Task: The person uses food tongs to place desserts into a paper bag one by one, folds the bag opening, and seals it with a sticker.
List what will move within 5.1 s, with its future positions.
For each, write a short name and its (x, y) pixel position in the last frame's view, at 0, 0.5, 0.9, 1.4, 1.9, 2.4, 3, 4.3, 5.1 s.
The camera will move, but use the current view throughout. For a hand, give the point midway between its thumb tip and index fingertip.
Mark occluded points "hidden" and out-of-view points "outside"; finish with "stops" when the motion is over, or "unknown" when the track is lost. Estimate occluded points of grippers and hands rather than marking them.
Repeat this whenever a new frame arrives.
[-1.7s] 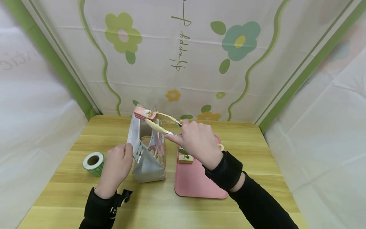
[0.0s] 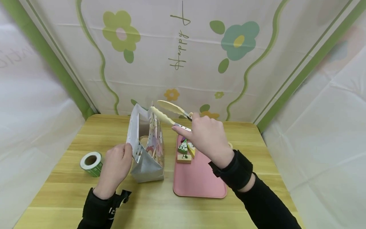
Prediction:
cream-tipped food tongs: (178, 119) (203, 132) (197, 157) (195, 159) (197, 164) (197, 159) (197, 162) (196, 166) (196, 167)
right hand: (186, 131) (207, 145) (205, 167) (203, 168) (205, 173) (204, 165) (205, 169) (202, 178) (201, 181)

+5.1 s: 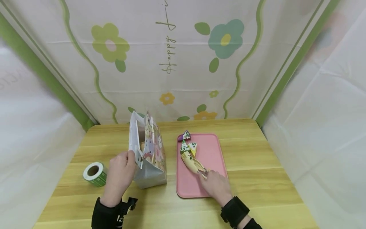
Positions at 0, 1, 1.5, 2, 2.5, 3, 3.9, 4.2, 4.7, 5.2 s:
cream-tipped food tongs: (198, 167) (197, 166) (193, 146) (176, 127) (149, 127) (154, 131) (166, 123) (178, 120) (199, 127) (203, 143)
cream rectangular cake slice: (187, 155) (186, 152) (181, 131) (160, 109) (130, 112) (141, 122) hidden hidden hidden hidden
right hand: (204, 180) (201, 177) (199, 159) (185, 143) (161, 143) (163, 144) (172, 137) (183, 132) (203, 140) (208, 150)

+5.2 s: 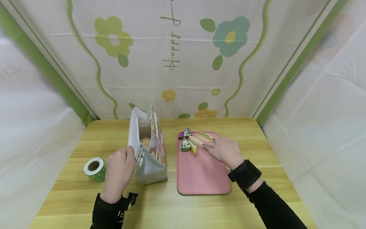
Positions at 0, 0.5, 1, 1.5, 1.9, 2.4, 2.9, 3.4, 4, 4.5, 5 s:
cream-tipped food tongs: (205, 141) (207, 145) (207, 151) (206, 155) (208, 158) (209, 157) (211, 154) (212, 149) (208, 142) (195, 131) (166, 127)
yellow cake wedge: (193, 148) (193, 148) (193, 148) (193, 146) (196, 146) (199, 143) (200, 139) (201, 133) (195, 124) (179, 111) (145, 108)
right hand: (210, 148) (214, 154) (214, 158) (214, 164) (213, 169) (214, 168) (216, 166) (216, 163) (212, 157) (201, 143) (175, 141)

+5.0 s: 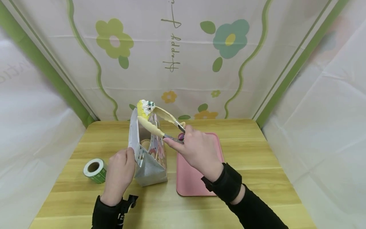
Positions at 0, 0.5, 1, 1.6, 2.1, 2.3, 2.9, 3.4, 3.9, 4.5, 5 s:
cream-tipped food tongs: (167, 128) (162, 132) (164, 131) (163, 132) (174, 122) (188, 122) (196, 152) (194, 156) (192, 159) stops
yellow cake wedge: (146, 109) (142, 119) (145, 121) (148, 143) hidden hidden hidden hidden hidden hidden hidden
right hand: (176, 142) (171, 147) (171, 147) (171, 146) (182, 135) (194, 135) (198, 165) (196, 166) (199, 165) (197, 168) (197, 173)

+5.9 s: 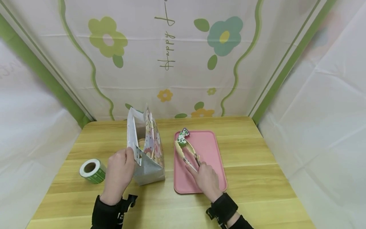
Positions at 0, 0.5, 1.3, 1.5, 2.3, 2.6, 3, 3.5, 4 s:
cream-tipped food tongs: (189, 155) (190, 149) (190, 143) (190, 142) (183, 133) (175, 131) (156, 131) (151, 136) (153, 136)
green cake wedge: (181, 141) (182, 132) (182, 122) (181, 120) (172, 109) (162, 107) (137, 108) (134, 120) hidden
right hand: (192, 171) (193, 166) (193, 161) (193, 159) (188, 154) (181, 152) (166, 151) (161, 157) (163, 156)

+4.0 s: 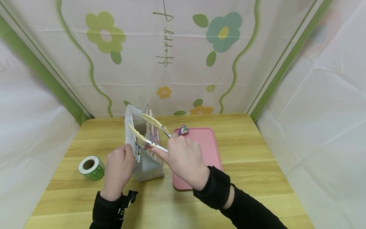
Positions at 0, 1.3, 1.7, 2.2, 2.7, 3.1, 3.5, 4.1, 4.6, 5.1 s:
cream-tipped food tongs: (152, 132) (187, 124) (194, 135) (193, 139) (191, 140) (190, 142) (193, 142) (195, 136) (190, 132) (179, 125)
purple cake wedge: (183, 130) (183, 130) (183, 130) (183, 130) (183, 130) (182, 131) (186, 131) (187, 122) (180, 113) (165, 102)
right hand: (162, 152) (193, 140) (198, 146) (197, 150) (194, 152) (193, 153) (197, 153) (198, 150) (194, 145) (184, 141)

